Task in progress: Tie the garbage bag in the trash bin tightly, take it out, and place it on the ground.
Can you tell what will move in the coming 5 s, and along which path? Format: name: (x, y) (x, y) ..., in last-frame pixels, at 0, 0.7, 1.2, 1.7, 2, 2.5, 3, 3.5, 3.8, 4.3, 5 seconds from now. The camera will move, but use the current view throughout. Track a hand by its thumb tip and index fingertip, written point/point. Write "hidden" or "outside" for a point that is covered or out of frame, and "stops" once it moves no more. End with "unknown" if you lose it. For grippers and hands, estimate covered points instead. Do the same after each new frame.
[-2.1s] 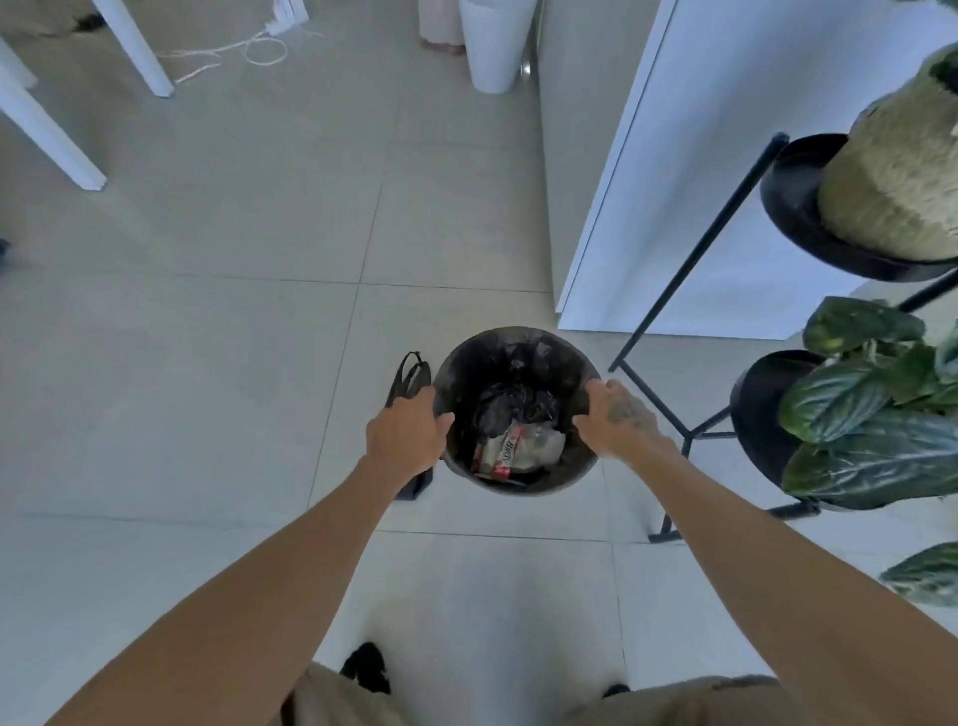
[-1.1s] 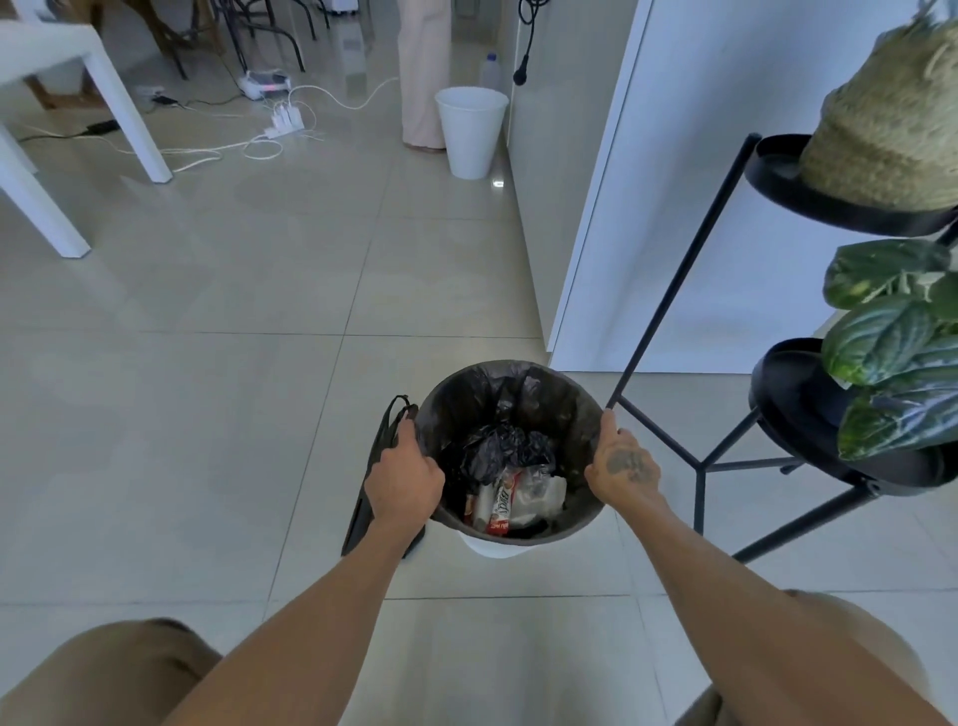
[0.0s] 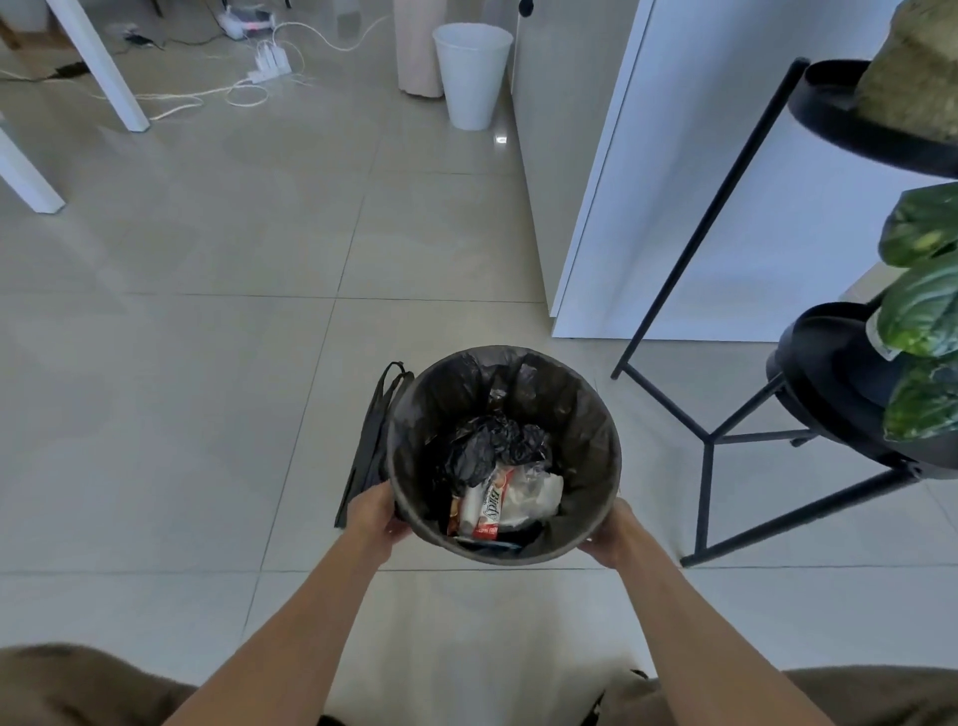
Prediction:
filled black garbage bag: (503, 455) (506, 456) (493, 459) (499, 470) (495, 480) (490, 496) (493, 493) (504, 491) (500, 488) (496, 492) (490, 460)
left hand: (411, 490)/(416, 492) (371, 426)/(373, 430) (363, 405)/(361, 408) (357, 345)/(367, 334) (426, 328)/(430, 311) (506, 346)/(529, 285) (516, 366)/(523, 324) (465, 422)/(513, 426) (499, 413)/(521, 388) (507, 426)/(516, 425) (372, 321)/(420, 352)
right hand: (580, 500)/(567, 498) (627, 431)/(625, 438) (615, 423)/(614, 421) (618, 381)/(613, 357) (599, 354)/(604, 344) (547, 361)/(557, 349) (558, 314)/(526, 298) (576, 313)/(555, 351) (530, 408)/(531, 426) (524, 431)/(525, 453) (617, 334)/(622, 366)

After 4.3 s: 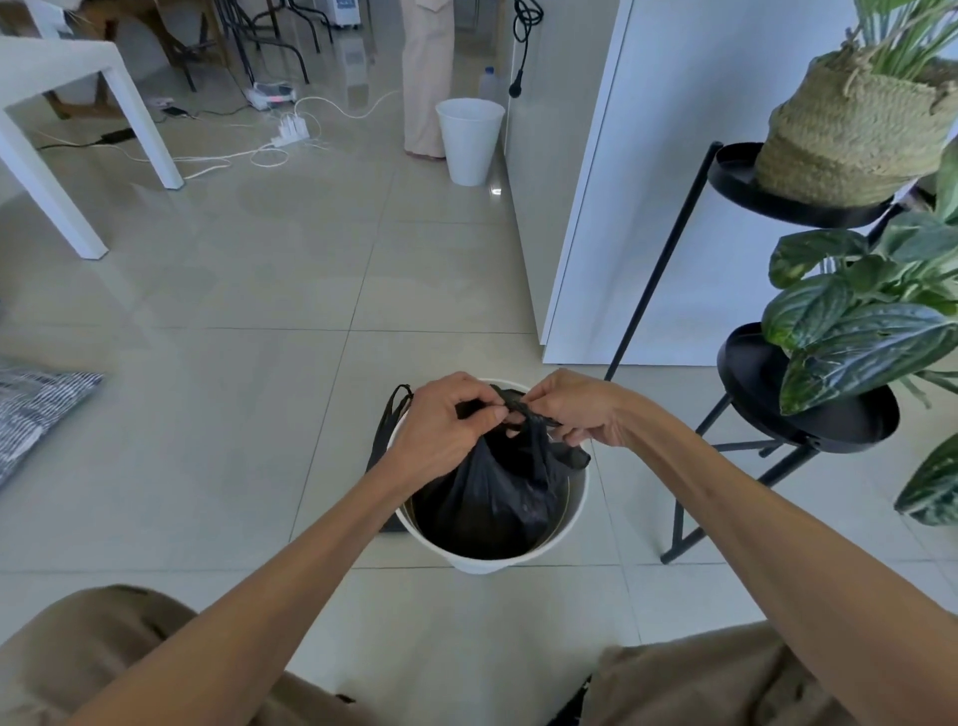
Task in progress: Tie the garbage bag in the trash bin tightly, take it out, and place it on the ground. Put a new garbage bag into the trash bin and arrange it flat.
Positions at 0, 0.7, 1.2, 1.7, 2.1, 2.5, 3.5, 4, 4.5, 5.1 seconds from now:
filled black garbage bag: (494, 486) (488, 459) (501, 472) (495, 481) (515, 440) (687, 558) (649, 589) (615, 576) stops
empty black garbage bag: (383, 442) (383, 442) (383, 442) (383, 442) (383, 442) (383, 442) (383, 442) (383, 442) (383, 442) (376, 419)
left hand: (501, 415)/(507, 412) (400, 338)/(435, 362) (375, 349)/(367, 398) (479, 445)/(472, 394) (495, 433)/(490, 388) (688, 527)/(648, 511) (627, 568)/(634, 571) (441, 455)/(445, 449) (368, 478)/(368, 481) (380, 499)/(365, 500)
right hand: (514, 422)/(515, 439) (581, 346)/(583, 366) (632, 379)/(635, 396) (509, 481)/(526, 422) (559, 404)/(565, 388) (755, 505)/(751, 486) (691, 578)/(685, 535) (587, 474)/(590, 438) (553, 436)/(550, 421) (544, 436)/(536, 413)

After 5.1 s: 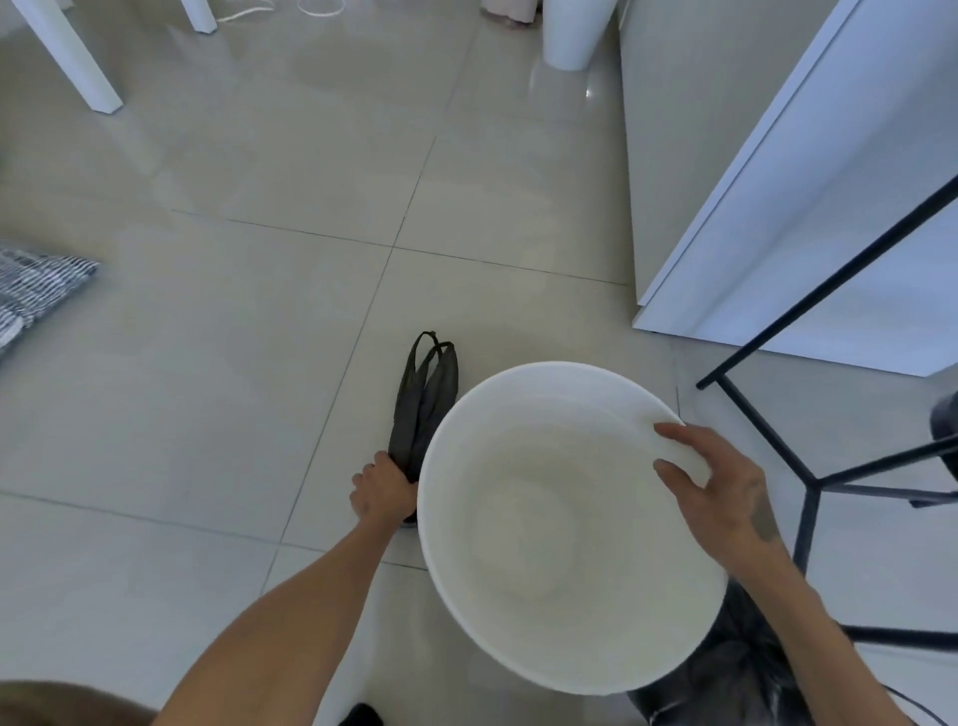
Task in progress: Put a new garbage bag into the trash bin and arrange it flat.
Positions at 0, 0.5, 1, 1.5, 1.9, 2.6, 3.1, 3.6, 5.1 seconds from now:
empty black garbage bag: (419, 419) (381, 414) hidden outside hidden (518, 635) outside (708, 722) outside
left hand: (411, 478)/(393, 473) (380, 456)/(382, 443) (510, 458)/(497, 347) (588, 481)/(518, 396) (649, 450)/(627, 437) (457, 369)/(495, 382) (583, 488)/(587, 448) (487, 442)/(492, 431) (484, 524)/(523, 506)
right hand: (661, 465)/(657, 430) (701, 521)/(667, 453) (701, 348)/(660, 327) (641, 470)/(667, 424) (603, 502)/(594, 445) (559, 575)/(607, 557) (645, 470)/(681, 374) (762, 442)/(757, 424) (666, 529)/(650, 521)

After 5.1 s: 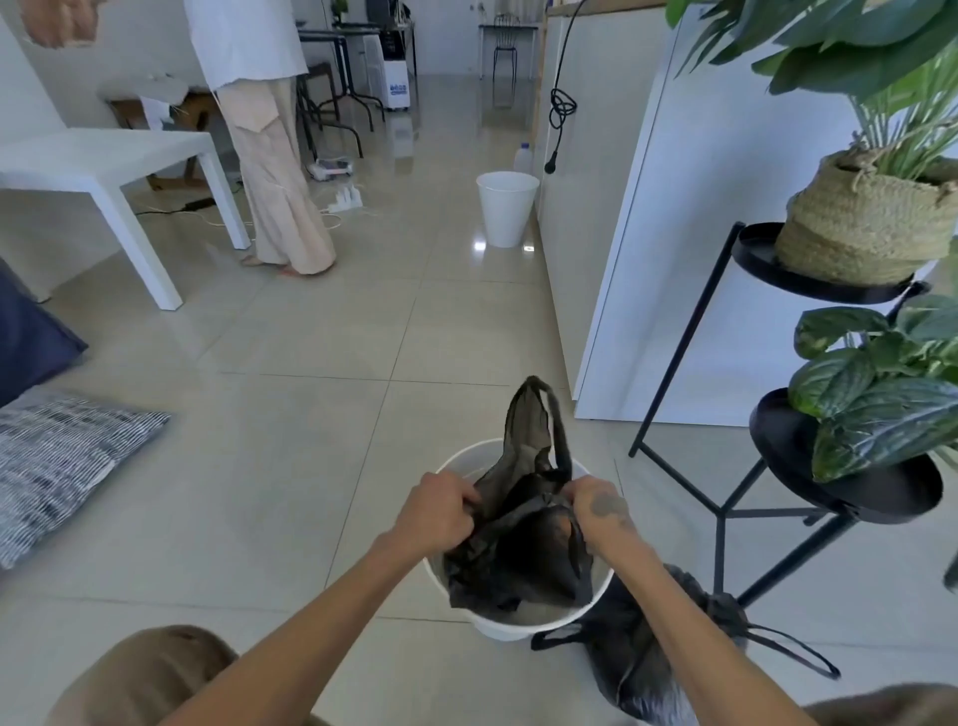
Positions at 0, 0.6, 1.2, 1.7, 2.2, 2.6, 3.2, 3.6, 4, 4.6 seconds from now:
empty black garbage bag: (521, 531) (522, 515) (528, 520) (519, 525) (502, 519) (507, 503) (509, 503) (514, 503) (527, 504) (527, 494)
left hand: (461, 511)/(484, 504) (414, 545)/(420, 511) (549, 497)/(560, 465) (499, 478)/(508, 474) (441, 451)/(453, 437) (457, 473)/(444, 437) (462, 498)/(457, 457) (479, 466)/(488, 437) (483, 479)/(475, 440) (492, 454)/(483, 428)
right hand: (567, 507)/(562, 509) (639, 509)/(611, 435) (617, 491)/(573, 425) (601, 482)/(588, 457) (608, 520)/(606, 484) (621, 441)/(620, 432) (614, 478)/(608, 424) (581, 432)/(574, 411) (600, 521)/(580, 449) (588, 480)/(559, 441)

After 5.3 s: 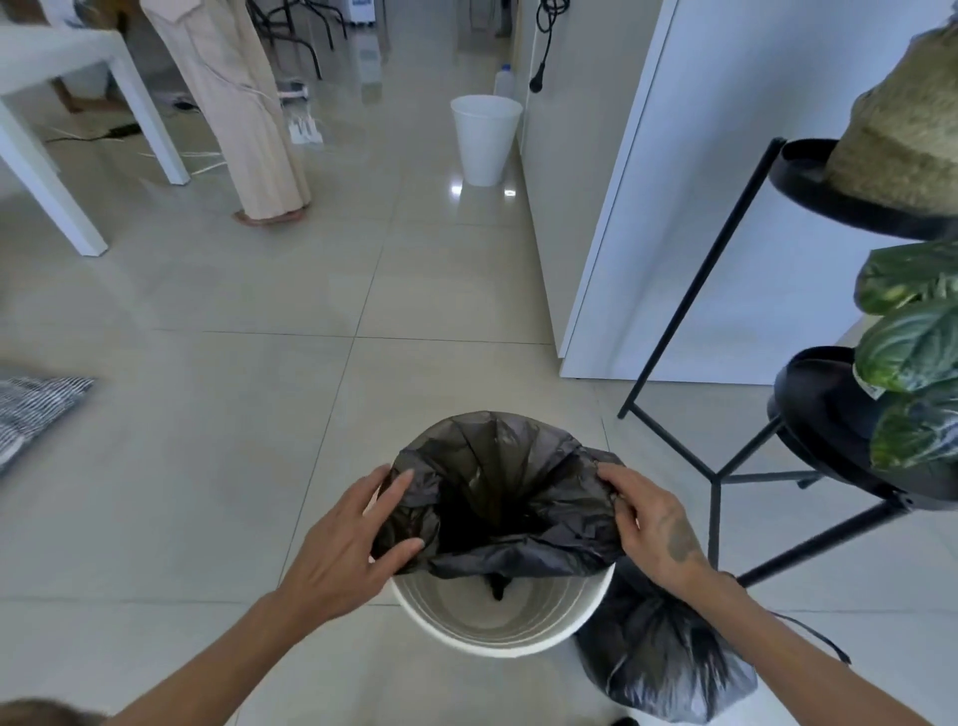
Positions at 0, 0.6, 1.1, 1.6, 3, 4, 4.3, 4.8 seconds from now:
empty black garbage bag: (501, 501) (500, 508) (502, 510) (499, 515) stops
white plastic trash bin: (501, 542) (501, 542) (501, 542) (501, 542) (501, 542) (501, 542) (501, 542) (493, 518)
left hand: (417, 536)/(405, 468) (415, 587)/(397, 553) (417, 601)/(395, 569) (424, 625)/(404, 564) (411, 564)/(394, 601) (374, 576)/(359, 553) (373, 484)/(407, 476) (351, 464)/(403, 471)
right hand: (619, 493)/(601, 470) (627, 600)/(597, 530) (592, 633)/(599, 552) (587, 620)/(600, 597) (598, 571)/(596, 598) (642, 578)/(648, 537) (601, 474)/(614, 451) (622, 473)/(571, 485)

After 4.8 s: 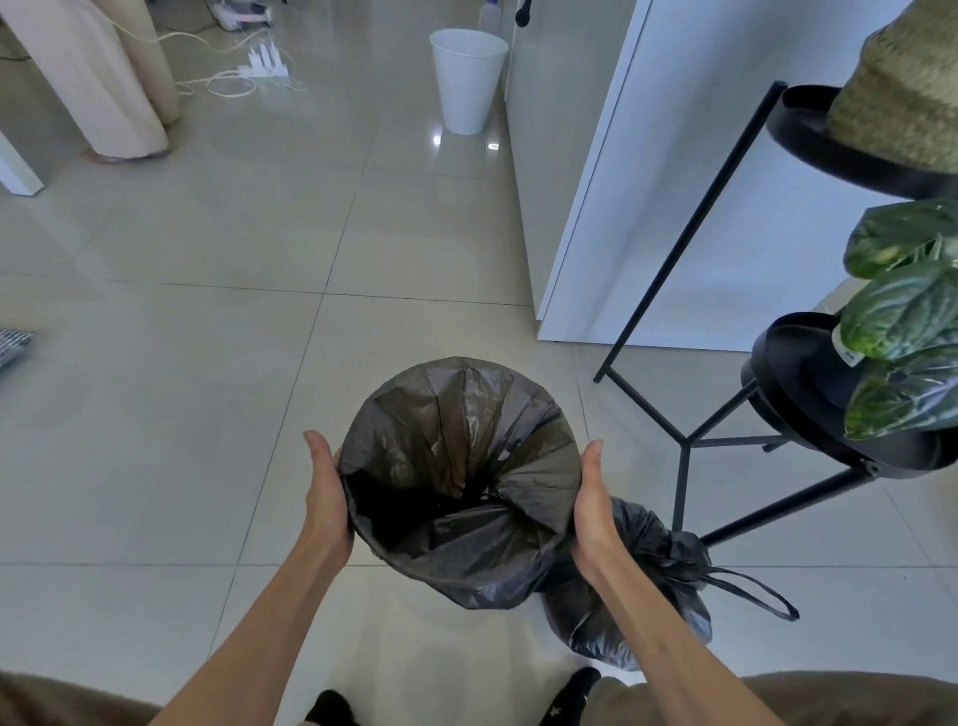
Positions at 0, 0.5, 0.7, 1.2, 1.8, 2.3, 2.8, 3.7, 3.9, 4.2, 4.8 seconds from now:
empty black garbage bag: (461, 479) (461, 479) (456, 473) (456, 472) (466, 460) (456, 467) (459, 464) (458, 451) (464, 451) stops
white plastic trash bin: (461, 482) (461, 482) (457, 476) (457, 476) (469, 463) (460, 471) (463, 470) (468, 456) stops
left hand: (310, 426)/(369, 434) (325, 409)/(375, 411) (314, 403)/(379, 411) (277, 454)/(325, 447) (275, 415)/(322, 410) (323, 451)/(363, 447) (312, 410)/(384, 421) (389, 397)/(389, 377) (464, 481)/(439, 481) (451, 499)/(421, 495) (415, 442)/(422, 400)
right hand: (593, 439)/(542, 449) (564, 391)/(541, 398) (547, 397)/(534, 400) (547, 406)/(532, 419) (552, 471)/(554, 486) (522, 365)/(529, 353) (556, 414)/(550, 413) (495, 393)/(493, 368) (477, 459)/(472, 423) (511, 480)/(490, 424) (444, 524)/(460, 475)

